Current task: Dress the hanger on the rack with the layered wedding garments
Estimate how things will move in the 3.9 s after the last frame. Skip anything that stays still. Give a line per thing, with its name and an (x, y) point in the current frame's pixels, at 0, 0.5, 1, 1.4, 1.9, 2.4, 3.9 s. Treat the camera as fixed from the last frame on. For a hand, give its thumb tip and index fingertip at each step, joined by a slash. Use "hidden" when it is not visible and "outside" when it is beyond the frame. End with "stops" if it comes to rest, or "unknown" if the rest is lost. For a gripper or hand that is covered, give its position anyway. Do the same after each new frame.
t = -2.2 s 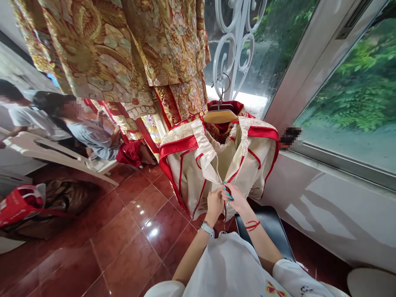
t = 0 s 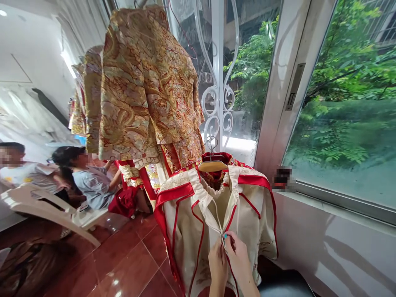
cream drawstring skirt with red trim: (217, 227) (217, 219) (219, 218) (217, 217) (217, 217) (216, 218) (218, 223)
left hand: (223, 244)/(226, 236) (222, 246)/(225, 236) (221, 248)/(223, 236) (220, 237)/(221, 230) (220, 215)/(222, 216) (196, 224)/(200, 227) (179, 181)/(179, 176)
right hand: (224, 235)/(221, 240) (222, 235)/(221, 234) (220, 234)/(225, 246) (214, 197)/(221, 206) (217, 197)/(223, 206) (219, 197)/(223, 206) (251, 173)/(247, 168)

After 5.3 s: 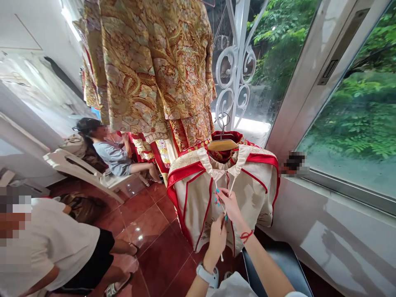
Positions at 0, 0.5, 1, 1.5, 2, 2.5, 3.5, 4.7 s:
cream drawstring skirt with red trim: (223, 196) (221, 201) (220, 198) (219, 197) (219, 195) (218, 190) (224, 188) (218, 191)
left hand: (222, 217)/(229, 213) (205, 165)/(210, 166) (206, 158)/(207, 161) (202, 148)/(204, 148) (204, 151)/(204, 153) (204, 145)/(204, 147) (222, 185)/(225, 184) (227, 193)/(228, 182)
right hand: (215, 191)/(215, 196) (221, 192)/(220, 197) (211, 153)/(209, 155) (207, 158)/(203, 152) (208, 160)/(203, 159) unknown

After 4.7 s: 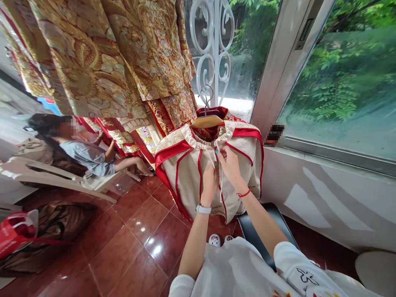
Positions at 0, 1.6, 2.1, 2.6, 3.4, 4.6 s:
left hand: (219, 167)/(218, 158) (207, 187)/(206, 198) (233, 189)/(227, 202) (206, 187)/(209, 186) (215, 153)/(220, 151) (164, 189)/(153, 187)
right hand: (217, 154)/(218, 156) (216, 164)/(215, 157) (209, 168)/(208, 166) (210, 169)/(203, 164) (219, 166)/(214, 167) (232, 146)/(226, 143)

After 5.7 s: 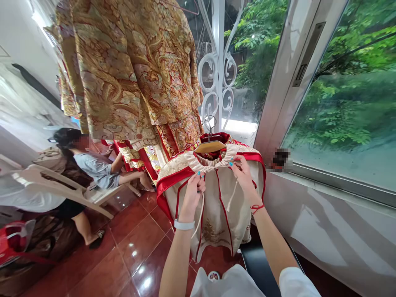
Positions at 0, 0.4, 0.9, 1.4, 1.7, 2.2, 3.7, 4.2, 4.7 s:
cream drawstring skirt with red trim: (212, 200) (212, 200) (213, 201) (211, 202) (210, 202) (208, 201) (212, 185) stops
cream top with gold embroidery: hidden hidden hidden hidden hidden hidden outside outside (239, 228)
left hand: (204, 172)/(201, 180) (207, 180)/(208, 171) (210, 169)/(216, 167) (199, 169)/(201, 171) (204, 174)/(201, 177) (190, 180)/(190, 172) (197, 213)/(186, 202) (187, 227)/(175, 217) unknown
right hand: (231, 164)/(232, 161) (234, 165)/(229, 165) (212, 167)/(209, 173) (231, 161)/(226, 167) (230, 164)/(230, 168) (245, 163)/(248, 151) outside outside (260, 236)/(253, 235)

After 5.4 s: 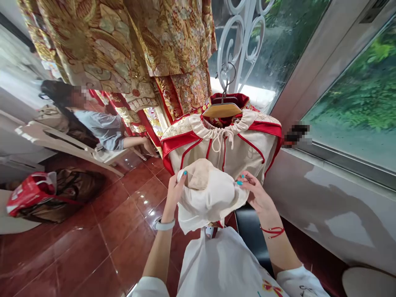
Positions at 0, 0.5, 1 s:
cream top with gold embroidery: (209, 196) (229, 211) (240, 222)
left hand: (187, 172)/(184, 182) (239, 228)/(242, 234) (216, 221)/(221, 208)
right hand: (237, 185)/(243, 179) (210, 184)/(218, 175) (287, 255)/(290, 258)

